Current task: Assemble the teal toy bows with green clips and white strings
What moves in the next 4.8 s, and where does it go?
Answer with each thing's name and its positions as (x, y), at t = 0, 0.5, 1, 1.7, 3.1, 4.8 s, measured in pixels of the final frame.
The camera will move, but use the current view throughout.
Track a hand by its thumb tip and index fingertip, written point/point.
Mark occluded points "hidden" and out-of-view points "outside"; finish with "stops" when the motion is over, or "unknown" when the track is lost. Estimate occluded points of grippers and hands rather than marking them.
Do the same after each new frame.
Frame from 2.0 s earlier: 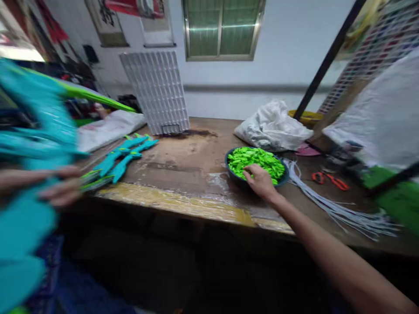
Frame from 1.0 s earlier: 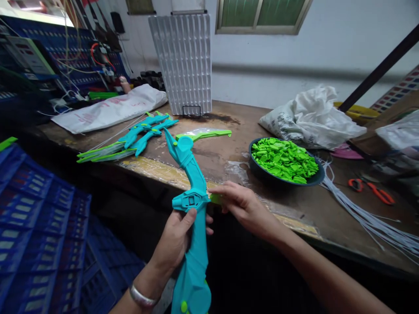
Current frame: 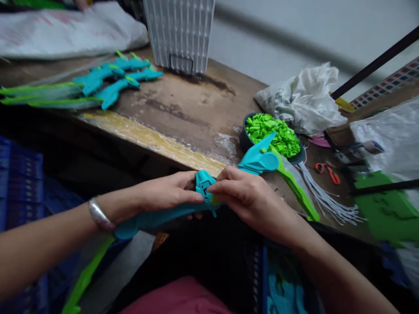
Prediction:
teal toy bow with green limbs: (203, 194) (203, 226) (205, 227) (210, 223) (206, 222) (202, 222)
green plastic clip: (214, 201) (207, 229) (209, 227) (212, 223) (208, 227) (203, 217)
left hand: (210, 202)/(211, 194) (203, 232)/(206, 230) (205, 232)/(207, 231) (214, 238)/(204, 228) (207, 232)/(198, 223) (204, 229)/(192, 221)
right hand: (218, 195)/(210, 203) (209, 222)/(208, 225) (211, 222)/(212, 225) (210, 224)/(211, 206) (204, 222)/(208, 210) (207, 226)/(204, 212)

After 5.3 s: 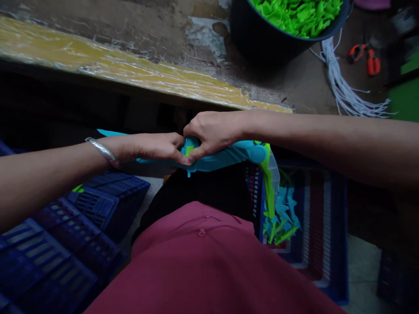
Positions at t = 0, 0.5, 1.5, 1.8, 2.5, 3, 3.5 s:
teal toy bow with green limbs: (189, 157) (194, 157) (190, 180) (186, 179) (183, 203) (190, 198) (158, 153)
green plastic clip: (189, 151) (196, 158) (188, 185) hidden hidden hidden hidden
right hand: (192, 158)/(193, 147) (193, 155)/(192, 146) (240, 178)/(245, 167) (250, 184)/(248, 173) (272, 192)/(280, 194) (302, 174)/(284, 160) (272, 21)/(272, 19)

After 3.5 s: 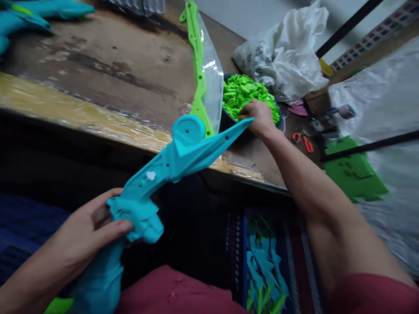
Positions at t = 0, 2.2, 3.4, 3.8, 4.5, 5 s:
teal toy bow with green limbs: (134, 215) (140, 181) (153, 195) (157, 193) (165, 233) (182, 243)
green plastic clip: hidden (133, 197) (163, 199) (163, 196) (160, 240) (176, 251)
left hand: (137, 216)/(136, 196) (139, 187)/(140, 172) (155, 199)/(147, 182) (158, 198)/(151, 184) (157, 211)/(162, 202) (182, 217)/(184, 217)
right hand: (241, 116)/(241, 115) (131, 206)/(144, 200) (157, 204)/(161, 189) (161, 197)/(171, 199) (294, 173)/(297, 170) (262, 197)/(258, 198)

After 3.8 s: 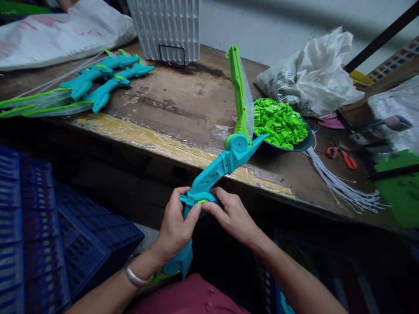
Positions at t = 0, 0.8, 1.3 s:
teal toy bow with green limbs: (198, 199) (206, 234) (220, 246)
green plastic clip: (202, 202) (203, 239) (216, 252)
left hand: (199, 203)/(192, 192) (202, 213)/(201, 208) (221, 222)/(219, 224)
right hand: (202, 202)/(208, 206) (332, 191)/(336, 188) (296, 215)/(290, 215)

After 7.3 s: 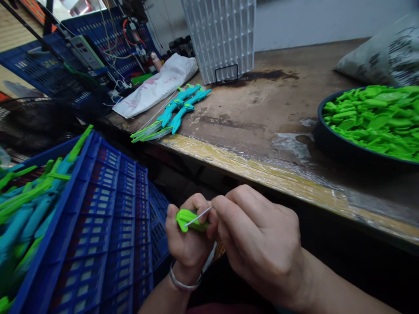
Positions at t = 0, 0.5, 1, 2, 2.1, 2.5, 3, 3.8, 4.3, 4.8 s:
teal toy bow with green limbs: (196, 229) (200, 222) (222, 254) (252, 291) (252, 292) (244, 293) (230, 286) (218, 278) (217, 280) (224, 283)
white string: (199, 217) (186, 226) (204, 202) (261, 268) (262, 269) (261, 261) (249, 251) (246, 247) (242, 250) (244, 253)
left hand: (172, 201)/(200, 223) (187, 198)/(206, 212) (202, 198)/(206, 185) (226, 207)/(226, 215) (228, 206)/(228, 213) (236, 199)/(237, 210) (236, 202)/(236, 210) (241, 215)/(238, 213) (240, 219)/(235, 216) (236, 211)/(235, 216)
right hand: (214, 216)/(213, 221) (206, 212)/(200, 217) (214, 206)/(208, 209) (238, 216)/(238, 227) (239, 214)/(241, 225) (243, 216)/(239, 219) (240, 215)/(238, 216) (237, 218)/(242, 212) (228, 220)/(237, 218) (243, 219)/(238, 217)

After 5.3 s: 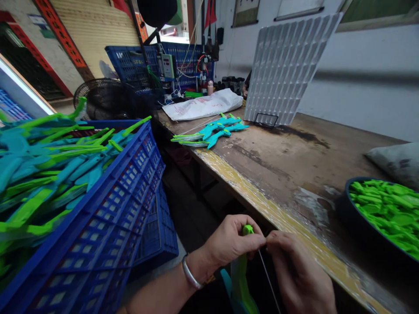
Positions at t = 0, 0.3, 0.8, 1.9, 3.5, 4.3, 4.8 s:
teal toy bow with green limbs: (242, 297) (243, 295) (244, 295) (252, 298) outside outside outside
white string: (268, 277) (267, 277) (264, 277) (276, 281) outside (288, 309) (234, 236)
left hand: (269, 241)/(262, 241) (266, 239)/(264, 241) (269, 241)/(265, 245) (276, 244)/(271, 246) (270, 240)/(265, 247) (274, 241)/(265, 248) (236, 199)/(231, 206)
right hand: (272, 248)/(267, 247) (269, 243)/(268, 242) (271, 251)/(264, 243) (278, 249)/(274, 250) (286, 255)/(283, 253) (291, 279)/(290, 292) (241, 222)/(235, 228)

